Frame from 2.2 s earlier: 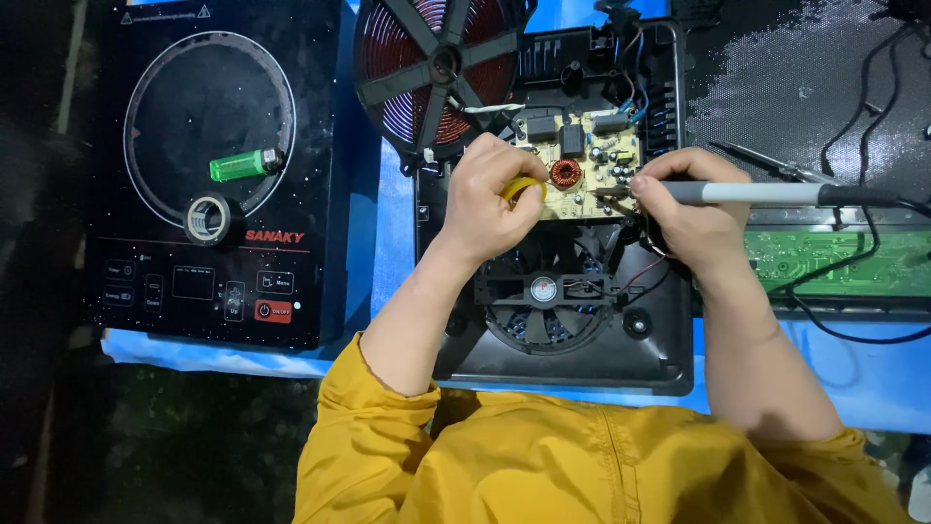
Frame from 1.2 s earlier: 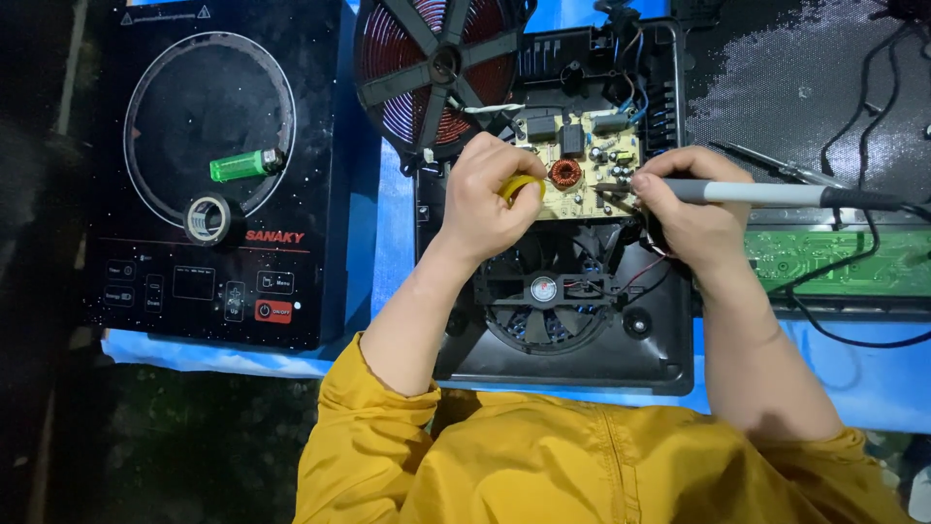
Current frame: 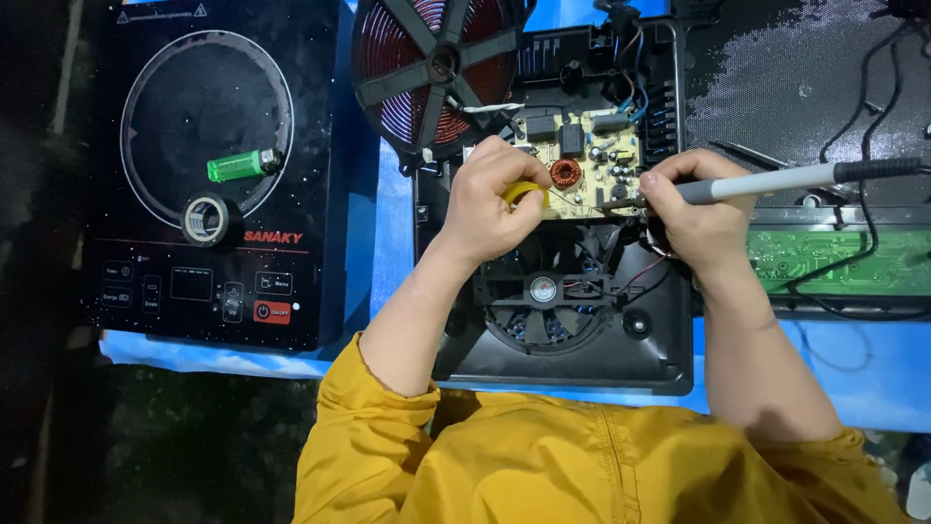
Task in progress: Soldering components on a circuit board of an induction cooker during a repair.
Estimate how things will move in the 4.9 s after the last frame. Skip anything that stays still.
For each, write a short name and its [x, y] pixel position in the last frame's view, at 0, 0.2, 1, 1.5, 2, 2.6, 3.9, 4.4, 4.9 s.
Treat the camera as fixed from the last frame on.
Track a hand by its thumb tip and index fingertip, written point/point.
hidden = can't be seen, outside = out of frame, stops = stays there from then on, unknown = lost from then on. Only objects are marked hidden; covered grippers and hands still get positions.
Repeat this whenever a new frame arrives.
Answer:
right hand: [647, 180]/[654, 185] [650, 181]/[656, 185] [650, 178]/[656, 183] [634, 185]/[643, 193] [630, 187]/[641, 191] [634, 188]/[642, 194] [665, 174]/[673, 183] [651, 179]/[658, 186] [657, 178]/[666, 184]

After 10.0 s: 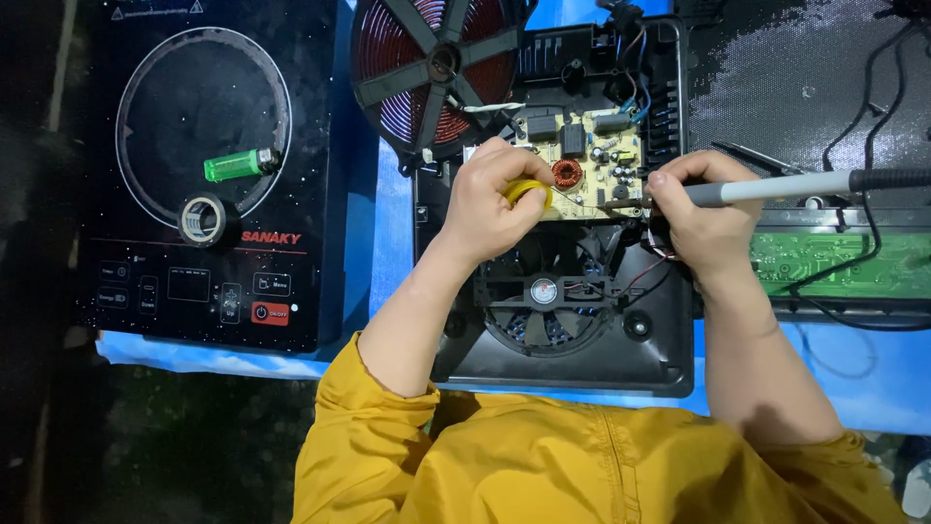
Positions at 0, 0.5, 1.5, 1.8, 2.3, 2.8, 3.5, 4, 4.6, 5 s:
white and grey soldering iron: [749, 189] [746, 189] [745, 190] [743, 194] [728, 210] [732, 209] [758, 202] [765, 197] [752, 211] [742, 213]
yellow solder wire spool: [528, 191] [528, 191] [525, 190] [524, 188] [530, 194] [531, 193] [533, 197] [535, 202] [544, 203] [547, 206]
left hand: [536, 193]/[545, 185] [536, 192]/[546, 186] [534, 190]/[541, 183] [531, 186]/[539, 181] [541, 192]/[551, 185] [542, 191]/[553, 184] [542, 194]/[551, 189] [543, 201]/[552, 196] [555, 203]/[562, 196] [558, 205]/[566, 198]
right hand: [656, 179]/[664, 186] [654, 177]/[663, 185] [656, 175]/[664, 182] [652, 177]/[664, 183] [641, 176]/[652, 199] [645, 175]/[655, 197] [673, 174]/[679, 188] [682, 176]/[687, 188] [678, 178]/[682, 193] [667, 179]/[673, 196]

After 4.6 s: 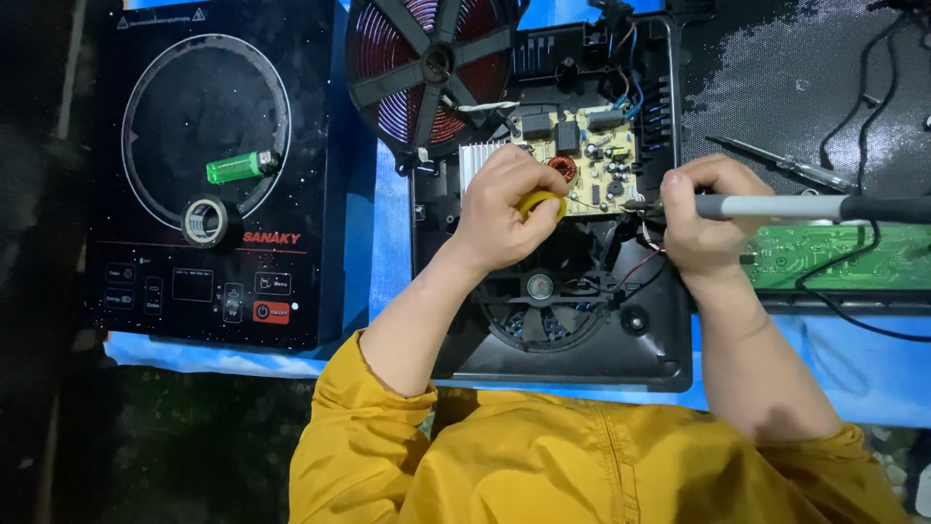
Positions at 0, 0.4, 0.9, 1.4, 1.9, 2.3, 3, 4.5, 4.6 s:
white and grey soldering iron: [751, 207] [740, 209] [743, 209] [747, 214] [758, 213] [759, 200] [756, 204] outside outside
yellow solder wire spool: [541, 202] [545, 204] [548, 205] [535, 203] [536, 202] [545, 197] [540, 199] [568, 233] [615, 253]
left hand: [552, 202]/[560, 195] [556, 203]/[564, 196] [556, 203]/[567, 196] [545, 202]/[553, 194] [546, 197]/[554, 193] [556, 196]/[562, 187] [552, 195]/[558, 185] [559, 228]/[563, 214] [604, 248]/[613, 233]
right hand: [676, 175]/[681, 190] [665, 176]/[671, 193] [666, 178]/[676, 195] [668, 177]/[677, 195] [679, 174]/[684, 190] [687, 156]/[694, 174] [681, 160]/[689, 176] [875, 170]/[839, 185] [873, 207]/[827, 210]

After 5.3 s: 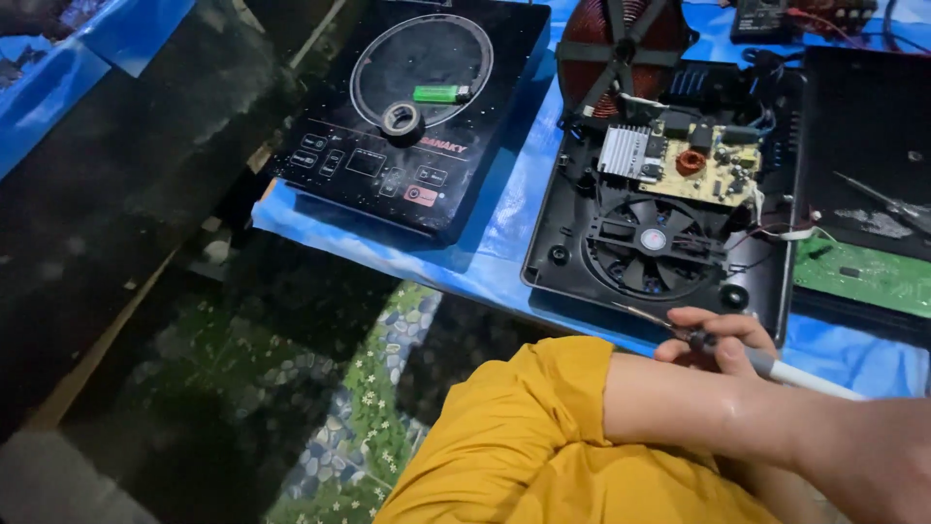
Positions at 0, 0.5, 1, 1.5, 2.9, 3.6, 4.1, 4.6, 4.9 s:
white and grey soldering iron: [793, 377] [821, 332] [855, 278] [884, 260] [871, 257] [869, 255] [892, 255] [876, 251] [898, 250]
yellow solder wire spool: [721, 312] [916, 347] [722, 245] [678, 272] [641, 221] [639, 222] [641, 223] [648, 225] [649, 227]
right hand: [724, 340]/[710, 327] [703, 327]/[695, 326] [785, 246]/[758, 217] [790, 222]/[793, 237] [762, 237]/[774, 226] [761, 233]/[770, 228] [780, 231]/[793, 223] [769, 228]/[777, 223] [786, 226]/[797, 222]

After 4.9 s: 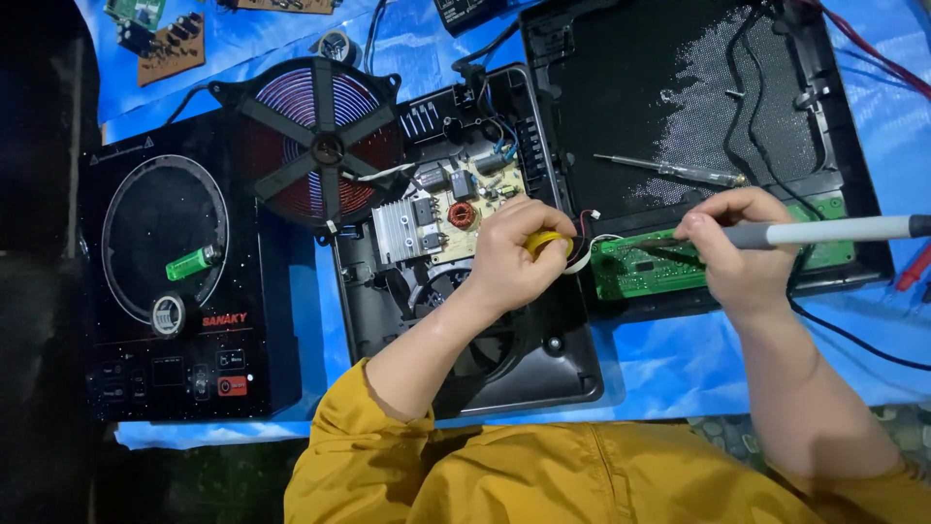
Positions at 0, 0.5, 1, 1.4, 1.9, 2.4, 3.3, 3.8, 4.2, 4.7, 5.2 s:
white and grey soldering iron: [796, 231] [788, 228] [799, 227] [798, 226] [785, 224] [773, 228] [777, 226] [770, 226] [788, 220] [777, 222] [803, 219]
right hand: [693, 220]/[701, 215] [688, 218]/[695, 215] [696, 215]/[705, 210] [694, 213]/[704, 210] [686, 217]/[693, 214] [673, 220]/[681, 218] [674, 224]/[682, 219] [669, 225]/[675, 218] [684, 216]/[690, 214] [675, 220]/[682, 216] [699, 209]/[708, 205]

